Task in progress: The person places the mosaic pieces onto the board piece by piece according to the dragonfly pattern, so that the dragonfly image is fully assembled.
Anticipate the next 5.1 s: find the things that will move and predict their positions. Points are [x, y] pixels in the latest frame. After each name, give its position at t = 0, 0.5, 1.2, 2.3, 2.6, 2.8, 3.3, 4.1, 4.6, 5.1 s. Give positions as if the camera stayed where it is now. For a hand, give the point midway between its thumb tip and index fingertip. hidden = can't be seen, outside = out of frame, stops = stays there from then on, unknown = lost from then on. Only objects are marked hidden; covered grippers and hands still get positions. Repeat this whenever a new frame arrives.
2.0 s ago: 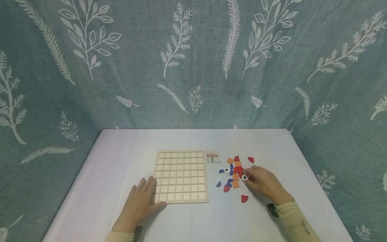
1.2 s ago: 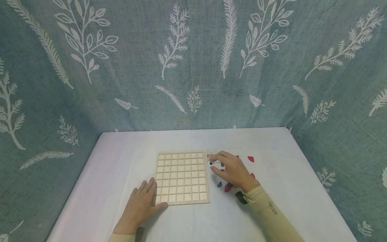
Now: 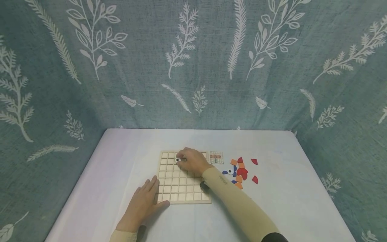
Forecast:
right hand: [172, 160] [171, 160] [171, 160] [196, 161] [211, 157] [218, 159] [225, 172] stops

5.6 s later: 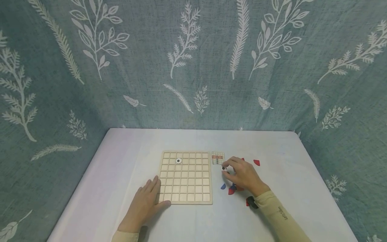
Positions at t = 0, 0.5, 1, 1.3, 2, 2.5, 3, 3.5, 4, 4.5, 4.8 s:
white eye tile: [224, 168] [213, 166] [200, 163] [193, 162] [186, 158] stops
right hand: [218, 169] [207, 167] [193, 164] [187, 163] [179, 158] [178, 160] stops

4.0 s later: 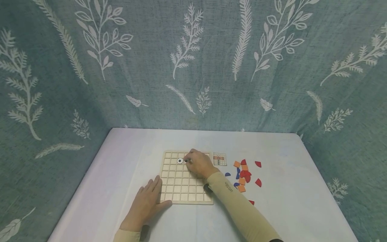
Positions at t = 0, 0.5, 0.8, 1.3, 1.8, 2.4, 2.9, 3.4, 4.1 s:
right hand: [180, 161] [180, 161] [181, 161] [185, 162] [203, 162] [233, 171] [235, 174] [236, 175] [237, 177]

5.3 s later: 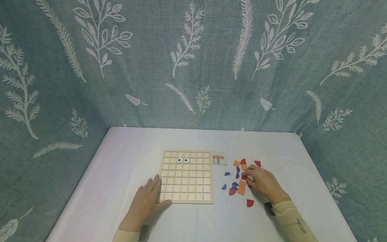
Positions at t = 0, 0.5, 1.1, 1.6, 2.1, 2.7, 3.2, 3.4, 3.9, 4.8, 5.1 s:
red quarter-circle piece: [244, 177] [244, 177] [234, 176] [220, 174] [201, 172] [188, 174] [184, 167] [183, 166] [180, 167] stops
right hand: [238, 179] [238, 178] [229, 177] [215, 175] [197, 172] [184, 173] [179, 167] [178, 165] [174, 166] stops

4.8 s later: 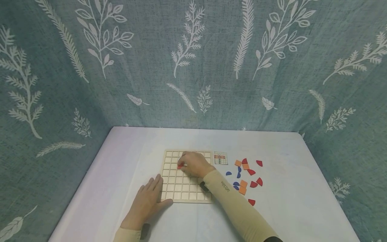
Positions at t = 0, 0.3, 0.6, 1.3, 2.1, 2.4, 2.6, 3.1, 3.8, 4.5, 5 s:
right hand: [174, 167] [174, 167] [174, 167] [175, 167] [180, 168] [195, 163] [209, 162] [238, 166] [246, 173] [246, 175] [241, 173]

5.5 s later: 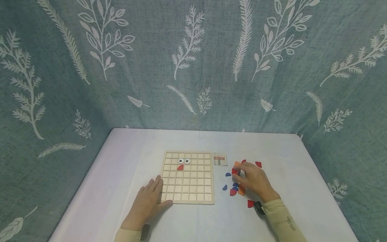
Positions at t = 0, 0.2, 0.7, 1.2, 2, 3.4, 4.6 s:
red quarter-circle piece: [235, 171] [229, 173] [218, 170] [208, 162] [191, 162] [188, 165] [188, 166]
right hand: [228, 173] [223, 174] [212, 170] [202, 163] [185, 162] [180, 166] [181, 167]

